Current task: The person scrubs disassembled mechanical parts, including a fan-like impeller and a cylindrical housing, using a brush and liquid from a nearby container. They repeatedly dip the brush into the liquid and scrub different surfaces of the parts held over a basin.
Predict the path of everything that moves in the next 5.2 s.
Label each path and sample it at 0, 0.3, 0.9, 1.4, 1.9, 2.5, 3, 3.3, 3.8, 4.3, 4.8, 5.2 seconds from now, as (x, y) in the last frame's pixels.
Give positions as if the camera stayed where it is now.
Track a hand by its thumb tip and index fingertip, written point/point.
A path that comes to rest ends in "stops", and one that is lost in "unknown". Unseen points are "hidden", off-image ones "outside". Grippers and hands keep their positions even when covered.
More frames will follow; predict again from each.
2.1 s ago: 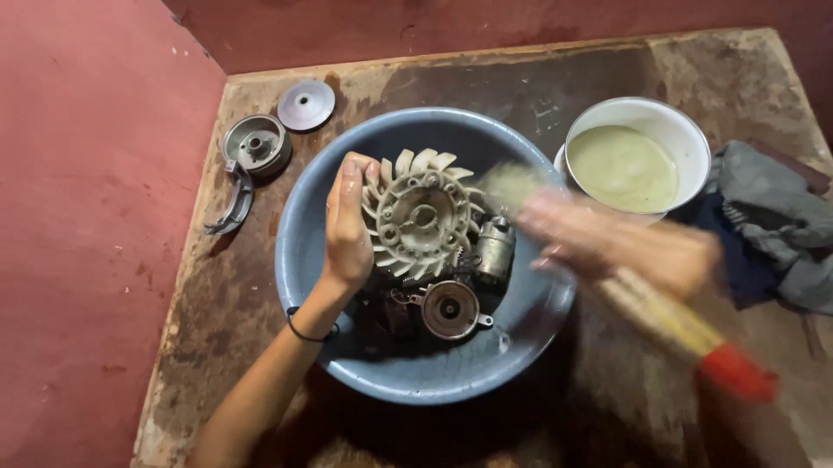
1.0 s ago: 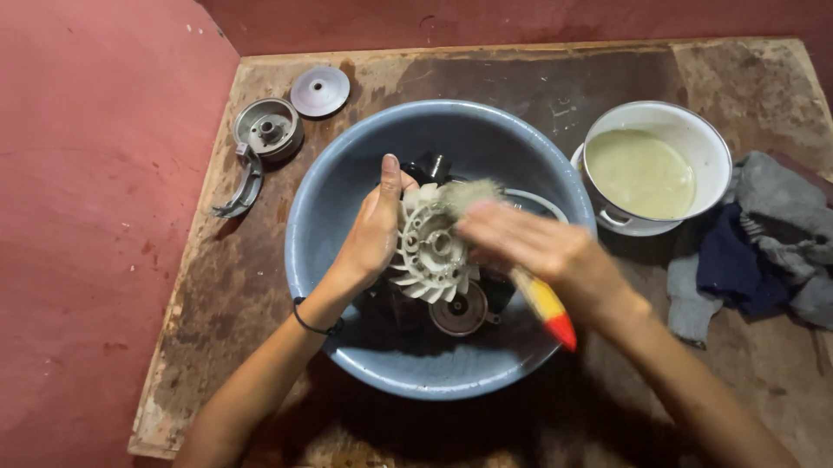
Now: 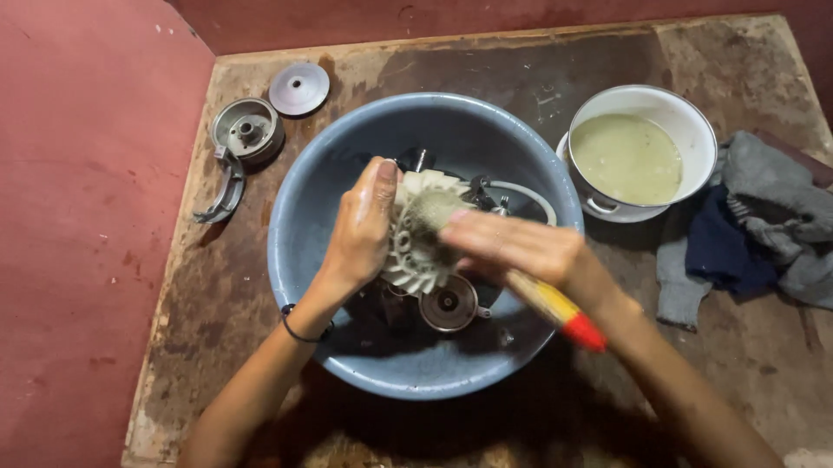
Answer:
paintbrush with red-tipped wooden handle: (510, 273) (504, 273) (508, 274) (551, 256) (481, 323) (477, 329) (507, 328) (478, 362) (555, 265) (535, 306) (724, 175) (658, 144)
off-white finned impeller: (424, 234) (427, 230) (427, 229) (427, 221) (423, 209) (432, 212) (427, 220) (427, 221) (436, 225) (438, 211) (444, 247) (429, 273)
left hand: (386, 164)/(400, 190) (387, 167)/(400, 189) (389, 170)/(395, 187) (379, 167)/(391, 182) (362, 161)/(381, 179) (369, 167)/(384, 186) (367, 168)/(382, 188) (370, 168)/(381, 191) (378, 171)/(391, 193) (430, 202)/(395, 191) (408, 267)/(419, 264) (402, 267)/(405, 252)
right hand: (476, 264)/(448, 233) (469, 266)/(443, 236) (463, 262)/(442, 225) (496, 216)/(489, 197) (444, 303)/(419, 285) (430, 297)/(407, 281) (479, 313)/(444, 296) (454, 329)/(424, 325) (517, 223)/(500, 204) (485, 307)/(470, 294) (668, 157)/(654, 143) (636, 151)/(636, 142)

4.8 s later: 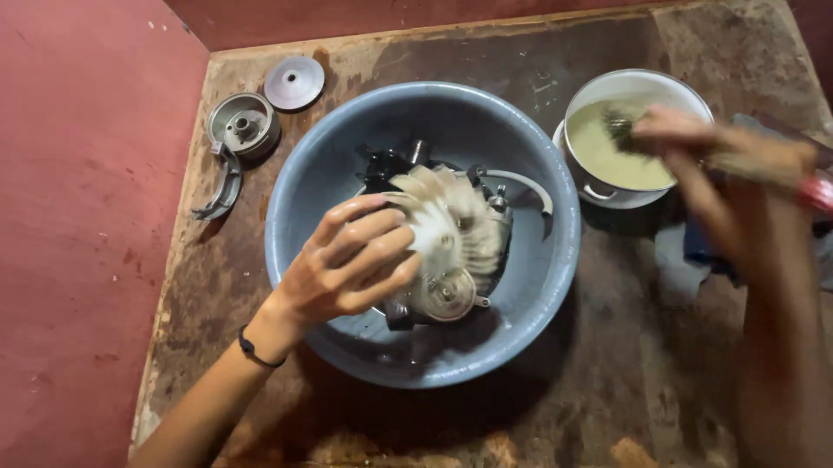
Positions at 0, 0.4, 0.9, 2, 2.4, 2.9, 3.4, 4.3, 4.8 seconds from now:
paintbrush with red-tipped wooden handle: (716, 156) (652, 130) (643, 190) (672, 165) (709, 151) (772, 131) (726, 139) (708, 150) (709, 140)
off-white finned impeller: (439, 237) (421, 266) (417, 251) (317, 14) (342, 0) (354, 42) (351, 81) stops
round metal housing with mounting tabs: (448, 295) (448, 295) (448, 295) (448, 295) (448, 295) (448, 295) (448, 295) (448, 295) (439, 253)
left hand: (403, 258)/(413, 254) (397, 258)/(399, 242) (400, 252)/(398, 238) (290, 21)/outside (337, 15)/outside (343, 53)/(328, 26) (442, 260)/(440, 221) (419, 322)/(453, 282) (423, 303)/(454, 211)
right hand: (660, 140)/(645, 126) (630, 137)/(630, 128) (570, 172)/(563, 155) (605, 152)/(589, 134) (636, 134)/(622, 112) (726, 106)/(713, 100) (683, 130)/(677, 127) (675, 136)/(665, 130) (675, 134)/(671, 128)

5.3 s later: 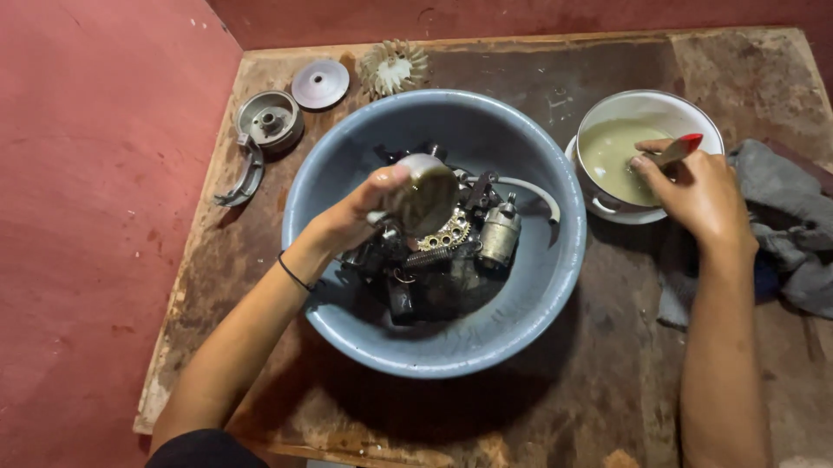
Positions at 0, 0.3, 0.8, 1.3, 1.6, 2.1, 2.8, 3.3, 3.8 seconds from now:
paintbrush with red-tipped wooden handle: (664, 155) (655, 148) (644, 153) (652, 152) (639, 190) (490, 316) (483, 304) (492, 318) (513, 276)
round metal housing with mounting tabs: (420, 195) (446, 250) (441, 252) (431, 198) (431, 195) (430, 186) (427, 191) (429, 194) (438, 197)
left hand: (396, 174)/(439, 170) (446, 285)/(455, 219) (440, 290)/(461, 228) (441, 197)/(448, 185) (419, 159)/(460, 183) (415, 153)/(461, 176) (413, 155)/(460, 175) (414, 160)/(458, 177) (421, 165)/(467, 186)
right hand: (637, 162)/(643, 147) (630, 156)/(635, 141) (620, 165)/(619, 151) (627, 162)/(629, 146) (587, 167)/(593, 129) (480, 302)/(444, 278) (478, 294)/(441, 273) (471, 309)/(437, 280) (481, 251)/(472, 221)

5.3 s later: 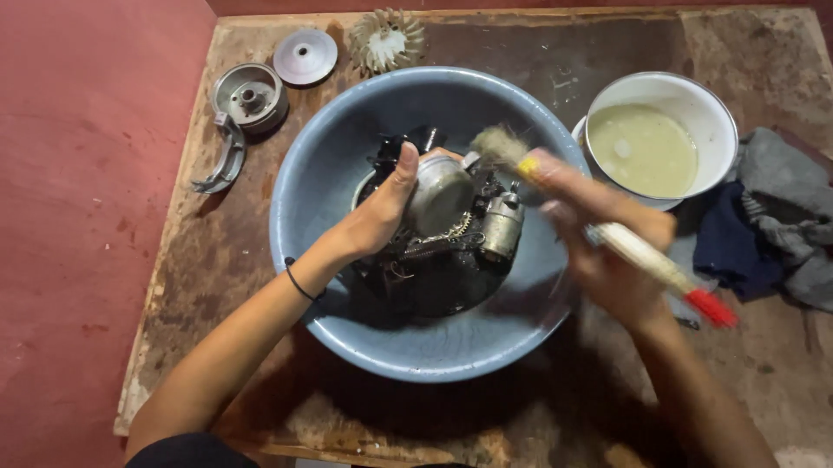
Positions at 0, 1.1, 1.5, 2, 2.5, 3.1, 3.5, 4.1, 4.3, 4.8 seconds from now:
paintbrush with red-tipped wooden handle: (596, 227) (554, 269) (589, 193) (467, 276) (477, 307) (503, 292) (712, 183) (677, 117) (704, 111) (515, 199)
round metal housing with mounting tabs: (439, 194) (408, 166) (418, 176) (426, 176) (416, 175) (425, 173) (426, 182) (432, 188) (425, 184) (416, 178)
left hand: (404, 147)/(469, 175) (358, 120)/(427, 140) (379, 131)/(441, 154) (381, 135)/(452, 156) (370, 128)/(439, 151) (378, 128)/(452, 148) (388, 141)/(448, 158) (400, 154)/(451, 168) (389, 139)/(448, 158) (382, 127)/(448, 149)
right hand: (524, 230)/(519, 193) (497, 286)/(474, 256) (597, 176)/(551, 156) (460, 260)/(427, 238) (477, 294)/(443, 284) (483, 292)/(459, 275) (680, 162)/(650, 137) (642, 110)/(631, 109) (679, 104)/(672, 94) (476, 208)/(479, 172)

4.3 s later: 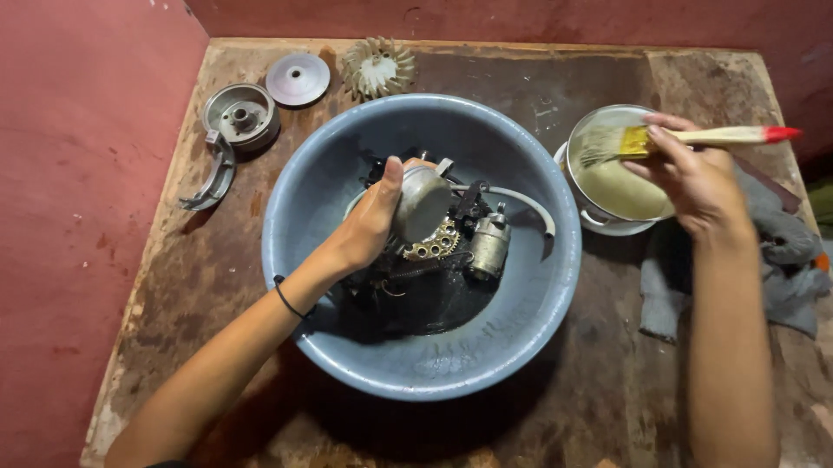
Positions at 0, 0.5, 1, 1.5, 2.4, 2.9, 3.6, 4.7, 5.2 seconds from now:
paintbrush with red-tipped wooden handle: (677, 139) (509, 218) (494, 313) (481, 297) (537, 271) (512, 310) (514, 300) (500, 299) (543, 285)
round metal housing with mounting tabs: (422, 203) (412, 197) (410, 196) (428, 214) (433, 220) (410, 198) (403, 196) (436, 219) (428, 218)
left hand: (389, 160)/(442, 178) (381, 149)/(442, 170) (365, 143)/(431, 170) (411, 176)/(447, 195) (412, 180)/(465, 199) (371, 141)/(437, 166) (378, 140)/(449, 182) (401, 175)/(464, 206) (397, 163)/(455, 206)
right hand: (654, 133)/(647, 124) (472, 225)/(475, 191) (467, 314)/(461, 281) (461, 295)/(449, 270) (507, 268)/(501, 248) (480, 307)/(472, 284) (482, 300)/(473, 278) (473, 290)/(471, 271) (504, 285)/(496, 267)

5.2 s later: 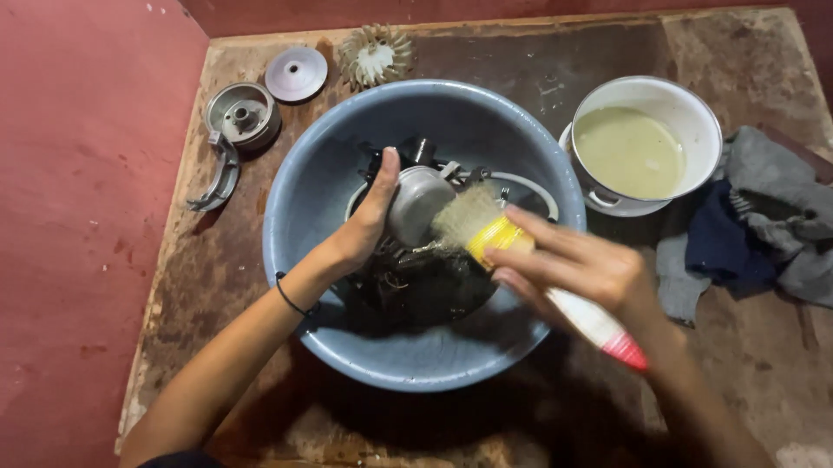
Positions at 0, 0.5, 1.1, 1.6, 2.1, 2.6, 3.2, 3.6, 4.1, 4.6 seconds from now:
paintbrush with red-tipped wooden handle: (536, 273) (495, 287) (536, 228) (521, 254) (522, 278) (489, 354) (576, 169) (569, 173) (526, 208) (496, 261)
round metal housing with mounting tabs: (422, 207) (416, 201) (417, 211) (414, 203) (414, 206) (421, 207) (390, 176) (385, 179) (405, 180) (420, 178)
left hand: (386, 152)/(450, 193) (380, 149)/(446, 193) (378, 156)/(446, 188) (380, 151)/(441, 183) (380, 148)/(448, 175) (379, 157)/(446, 192) (430, 218)/(384, 118) (408, 219)/(378, 123) (409, 215)/(402, 122) (421, 213)/(412, 128)
right hand: (497, 274)/(486, 256) (473, 281)/(457, 261) (505, 207)/(478, 193) (460, 237)/(466, 191) (453, 295)/(451, 251) (434, 363)/(434, 315) (573, 140)/(522, 133) (547, 149)/(506, 148) (479, 176)/(476, 149) (451, 204)/(441, 184)

